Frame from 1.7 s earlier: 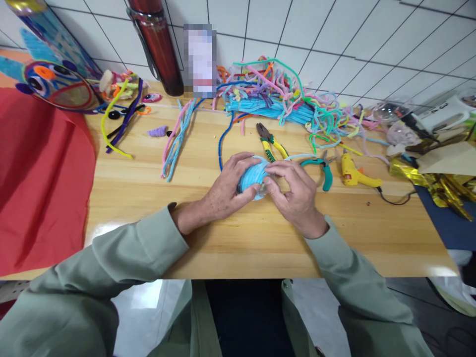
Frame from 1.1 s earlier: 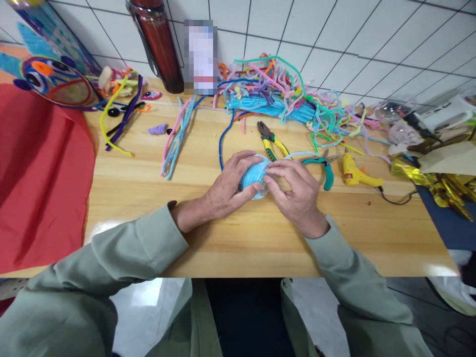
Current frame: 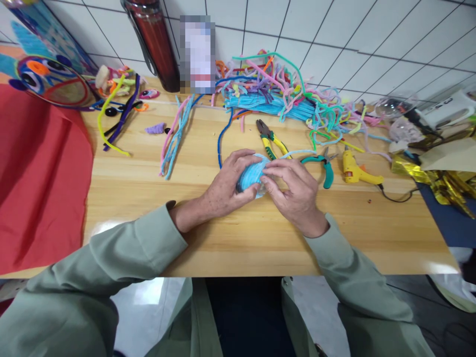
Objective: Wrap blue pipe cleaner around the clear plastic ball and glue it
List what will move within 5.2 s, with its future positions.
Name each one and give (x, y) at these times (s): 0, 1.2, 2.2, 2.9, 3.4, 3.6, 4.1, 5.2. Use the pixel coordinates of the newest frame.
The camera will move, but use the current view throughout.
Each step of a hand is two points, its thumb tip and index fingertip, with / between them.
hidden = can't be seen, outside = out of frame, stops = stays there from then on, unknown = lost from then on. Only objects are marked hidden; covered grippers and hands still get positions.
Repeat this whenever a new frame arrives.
left hand: (258, 187)/(263, 162) (258, 188)/(262, 163) (256, 187)/(260, 165) (259, 188)/(260, 169) (253, 188)/(254, 171) (254, 188)/(254, 171) (255, 188)/(257, 171) (253, 182)/(259, 173)

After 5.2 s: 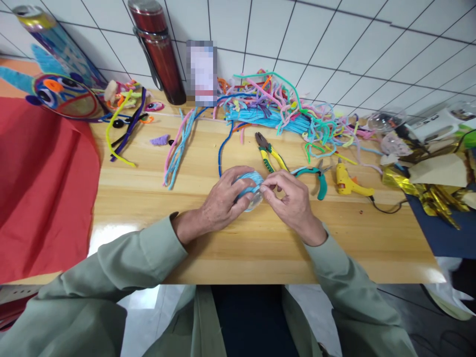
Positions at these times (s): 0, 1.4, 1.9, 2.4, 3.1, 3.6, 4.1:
left hand: (251, 196)/(257, 187) (249, 198)/(252, 181) (249, 197)/(252, 183) (250, 198)/(252, 184) (248, 194)/(248, 181) (248, 195)/(247, 176) (248, 195)/(247, 174)
right hand: (262, 184)/(261, 190) (261, 181)/(259, 186) (261, 183)/(259, 185) (262, 184)/(258, 184) (257, 195)/(246, 189) (313, 185)/(307, 180) (356, 191)/(351, 177)

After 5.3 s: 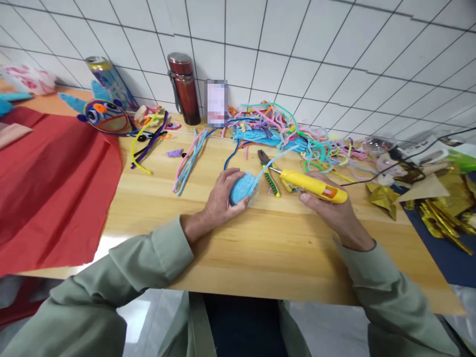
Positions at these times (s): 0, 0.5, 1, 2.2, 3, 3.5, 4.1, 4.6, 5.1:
yellow hot glue gun: (312, 185) (290, 201) (284, 205) (278, 206) stops
right hand: (296, 194)/(297, 193) (278, 205)/(279, 200) (275, 209)/(273, 198) (270, 212)/(269, 200) (271, 210)/(271, 204) (272, 209)/(273, 205) stops

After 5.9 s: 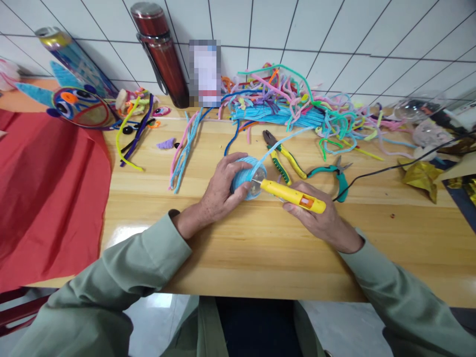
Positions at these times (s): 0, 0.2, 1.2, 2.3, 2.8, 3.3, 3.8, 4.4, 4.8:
yellow hot glue gun: (292, 196) (293, 195) (293, 195) (294, 193) (294, 194) (293, 196) (309, 193) (377, 173) (360, 177)
right hand: (282, 203)/(287, 203) (281, 203)/(288, 201) (282, 203)/(289, 204) (282, 201)/(290, 202) (282, 200)/(290, 202) (281, 202)/(289, 205) (293, 199)/(298, 197) (372, 185)/(370, 168) (373, 190)/(364, 170)

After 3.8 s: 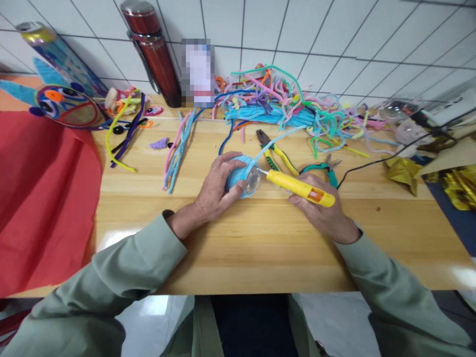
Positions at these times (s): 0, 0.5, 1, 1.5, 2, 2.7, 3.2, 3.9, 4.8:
yellow hot glue gun: (300, 188) (362, 169) (347, 174) stops
right hand: (285, 196)/(290, 193) (358, 181)/(356, 165) (359, 186)/(351, 167) (296, 176)/(288, 167) (261, 187)/(251, 176) (254, 189)/(243, 176) (255, 189)/(243, 175) (254, 185)/(243, 178) (256, 179)/(246, 179)

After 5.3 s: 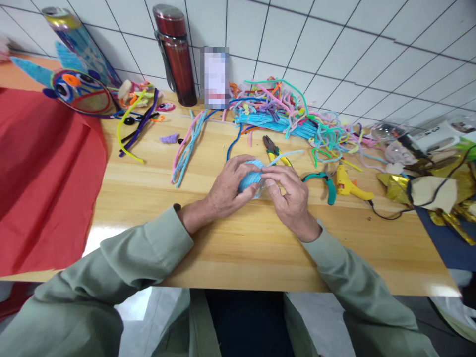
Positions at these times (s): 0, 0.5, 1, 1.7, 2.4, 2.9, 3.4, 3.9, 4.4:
right hand: (267, 180)/(257, 178) (267, 181)/(259, 173) (266, 183)/(255, 174) (265, 176)/(260, 172) (263, 175)/(260, 173) (262, 176)/(260, 173) (267, 175)/(262, 169) (281, 171)/(278, 171) (280, 172)/(277, 169)

